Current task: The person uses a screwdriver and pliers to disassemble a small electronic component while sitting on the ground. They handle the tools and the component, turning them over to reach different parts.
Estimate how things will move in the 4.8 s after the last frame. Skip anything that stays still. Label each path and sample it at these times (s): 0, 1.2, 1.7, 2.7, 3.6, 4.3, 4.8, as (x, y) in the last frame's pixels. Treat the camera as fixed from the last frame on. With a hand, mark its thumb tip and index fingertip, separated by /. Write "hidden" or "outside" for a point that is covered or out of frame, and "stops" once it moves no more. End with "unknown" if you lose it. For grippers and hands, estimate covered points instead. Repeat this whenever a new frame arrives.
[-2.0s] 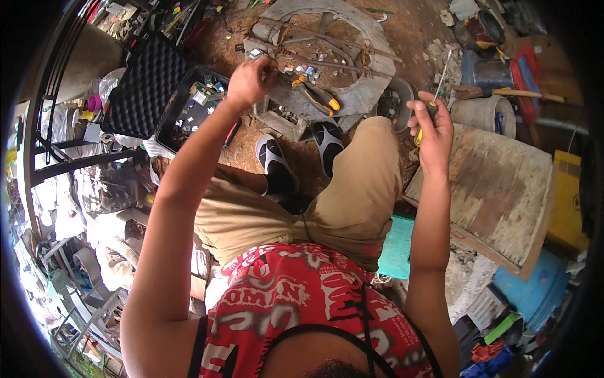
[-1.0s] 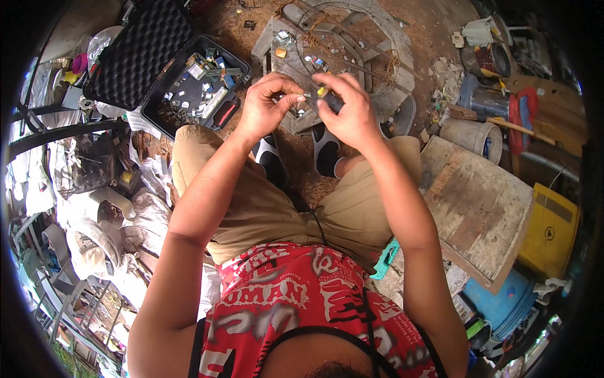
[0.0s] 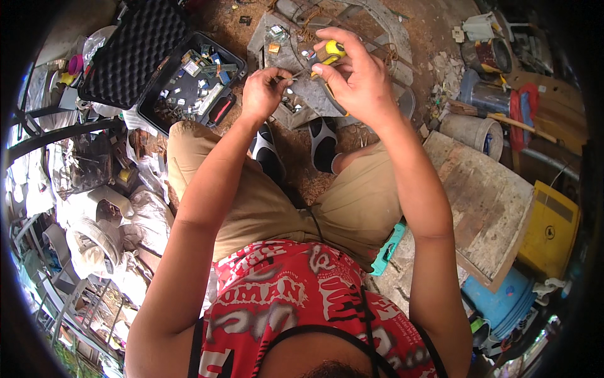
yellow and black screwdriver: (323, 57) (306, 51) (301, 50) (307, 53) (309, 51) (304, 71) (332, 178)
orange and black pliers: (326, 87) hidden hidden (327, 83) (355, 46) (315, 85) (320, 100)
small metal-cased green circuit component: (288, 81) (290, 78) (292, 77) (291, 76) (293, 77) (283, 83) (269, 115)
left hand: (288, 82)/(285, 76) (291, 81)/(286, 76) (295, 81)/(286, 75) (295, 77)/(287, 74) (297, 78)/(288, 77) (285, 84)/(273, 83) (269, 127)/(266, 121)
right hand: (317, 68)/(322, 34) (302, 60)/(293, 20) (299, 58)/(288, 19) (331, 106)/(344, 80) (361, 81)/(390, 33) (311, 103)/(325, 78) (342, 202)/(332, 152)

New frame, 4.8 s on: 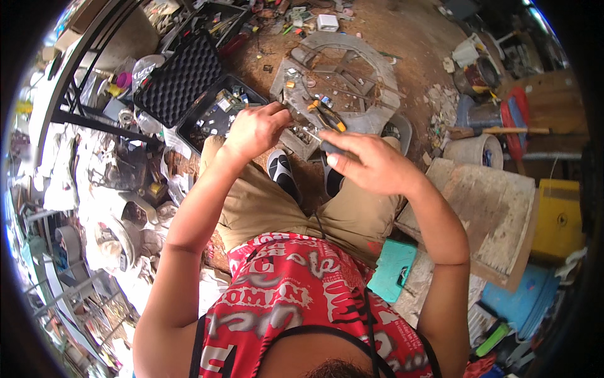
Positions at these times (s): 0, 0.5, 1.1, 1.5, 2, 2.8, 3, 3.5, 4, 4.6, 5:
yellow and black screwdriver: (327, 145) (341, 174) (331, 184) (331, 170) (329, 177) (322, 168) (322, 169) (320, 155) (322, 150) (322, 151) (315, 145)
small metal-cased green circuit component: (288, 120) (270, 141) (265, 141) (267, 143) (269, 146) (263, 137) (262, 133) (267, 129) (268, 127) (274, 130) (266, 120)
left hand: (287, 126)/(285, 121) (270, 142)/(269, 134) (261, 144)/(263, 137) (269, 143)/(266, 134) (270, 149)/(262, 144) (264, 145)/(258, 126) (258, 145)/(254, 120) (272, 136)/(263, 101) (274, 131)/(265, 101) (276, 134)/(270, 108) (263, 124)/(266, 101)
right hand: (334, 158)/(326, 129) (362, 192)/(347, 160) (341, 195)/(331, 172) (352, 187)/(335, 164) (351, 193)/(331, 172) (343, 190)/(324, 166) (345, 189)/(321, 165) (345, 182)/(317, 157) (353, 177)/(320, 150) (348, 172)/(324, 150) (346, 173)/(319, 148)

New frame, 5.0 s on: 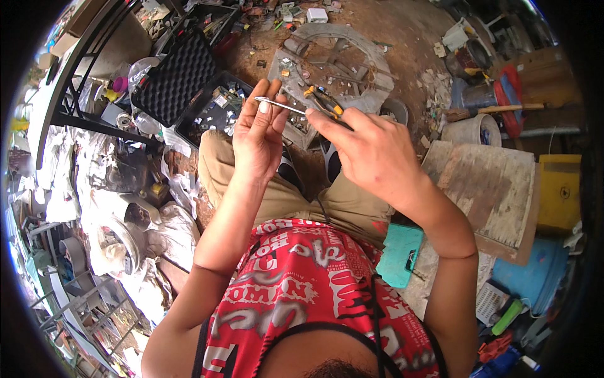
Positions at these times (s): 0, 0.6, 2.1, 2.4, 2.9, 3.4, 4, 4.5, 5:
yellow and black screwdriver: (313, 114) (327, 131) (323, 141) (320, 128) (312, 126) (307, 126) (316, 126) (313, 133) (314, 128)
small metal-cased green circuit component: (263, 99) (261, 102) (262, 115) (260, 96) (254, 97) (252, 95) (259, 106) (260, 106) (262, 111)
left hand: (261, 102)/(262, 83) (244, 99)/(261, 80) (254, 118)/(261, 104) (272, 105)/(253, 75) (270, 102)/(259, 80) (269, 95)/(257, 81) (275, 108)/(269, 91) (276, 111)/(268, 93) (276, 115)/(271, 101)
right hand: (345, 140)/(318, 116) (348, 153)/(328, 126) (352, 166)/(328, 138) (344, 162)/(324, 130) (341, 159)/(317, 126) (331, 158)/(310, 126) (342, 151)/(322, 126) (337, 158)/(315, 130) (336, 148)/(317, 126)

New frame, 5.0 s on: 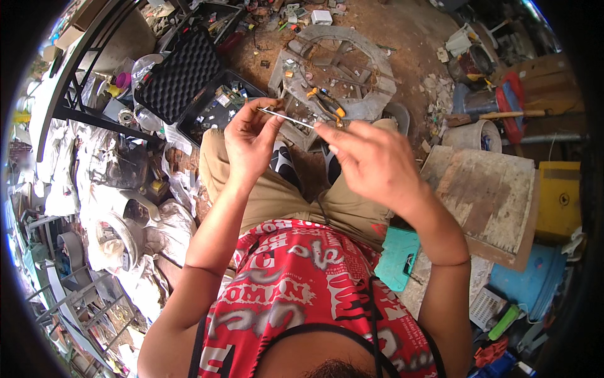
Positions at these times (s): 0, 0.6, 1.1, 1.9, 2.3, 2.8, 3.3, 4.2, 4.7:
yellow and black screwdriver: (318, 129) (314, 129) (301, 133) (309, 118) (307, 120) (313, 118) (316, 118) (307, 135) (335, 126)
small metal-cased green circuit component: (266, 111) (266, 109) (262, 104) (296, 125) (295, 127) (292, 130) (295, 129) (297, 117) (306, 108)
left hand: (280, 114)/(276, 101) (279, 111)/(274, 97) (276, 104)/(268, 90) (302, 142)/(296, 113) (297, 135)/(294, 120) (291, 135)/(289, 121) (290, 131)/(293, 121) (295, 124)/(295, 109) (303, 109)/(306, 110)
right hand: (339, 149)/(321, 127) (337, 153)/(316, 128) (317, 153)/(304, 128) (304, 131)/(309, 118) (304, 129)/(309, 120) (300, 127)/(304, 123) (304, 126)/(307, 122) (316, 125)/(309, 115) (316, 110)/(320, 109)

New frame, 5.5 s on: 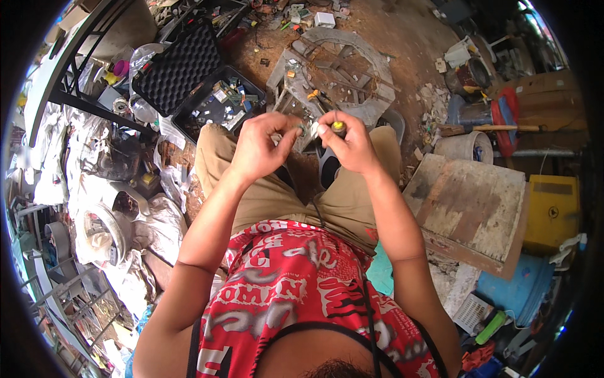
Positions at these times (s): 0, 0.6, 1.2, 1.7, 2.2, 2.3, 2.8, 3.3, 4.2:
yellow and black screwdriver: (337, 125) (370, 79) (430, 115) (415, 166) (423, 144) (424, 143) (393, 97) (332, 86) (321, 68)
small metal-cased green circuit component: (301, 129) (276, 115) (409, 106) hidden hidden hidden hidden hidden hidden
small copper-colored electronic component: (291, 74) (291, 74) (291, 74) (291, 74) (288, 75) (285, 77) (296, 88) (291, 90) (298, 91)
left hand: (293, 130)/(294, 125) (273, 117)/(272, 106) (320, 105)/(320, 95) (275, 88)/(270, 84) (288, 79)/(274, 75) (285, 79)/(274, 75) (295, 95)/(294, 87) (293, 98)/(292, 90) (297, 98)/(297, 93)
right hand: (321, 125)/(319, 127) (352, 80)/(353, 80) (412, 108)/(410, 107) (411, 153)/(410, 153) (415, 136)/(412, 133) (415, 134)/(413, 131) (395, 112)/(393, 86) (343, 97)/(337, 79) (319, 72)/(327, 57)

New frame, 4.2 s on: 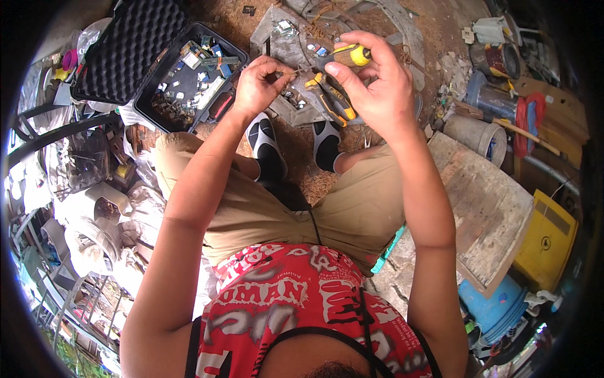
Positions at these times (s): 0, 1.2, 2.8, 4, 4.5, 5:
yellow and black screwdriver: (335, 60) (316, 45) (312, 46) (333, 101) (366, 230) (356, 257)
orange and black pliers: (327, 94) (327, 94) (550, 63) (320, 77) stops
small copper-colored electronic component: (291, 74) (291, 70) (290, 67) hidden (275, 203) (264, 241)
left hand: (289, 78)/(290, 71) (292, 76)/(289, 68) (296, 71)/(286, 69) (275, 85)/(265, 79) (271, 172)/(270, 148) (258, 192)/(254, 189)
right hand: (330, 67)/(347, 39) (295, 55)/(313, 22) (452, 83)/(485, 29) (340, 87)/(364, 54) (375, 253)/(376, 215) (367, 268)/(363, 251)

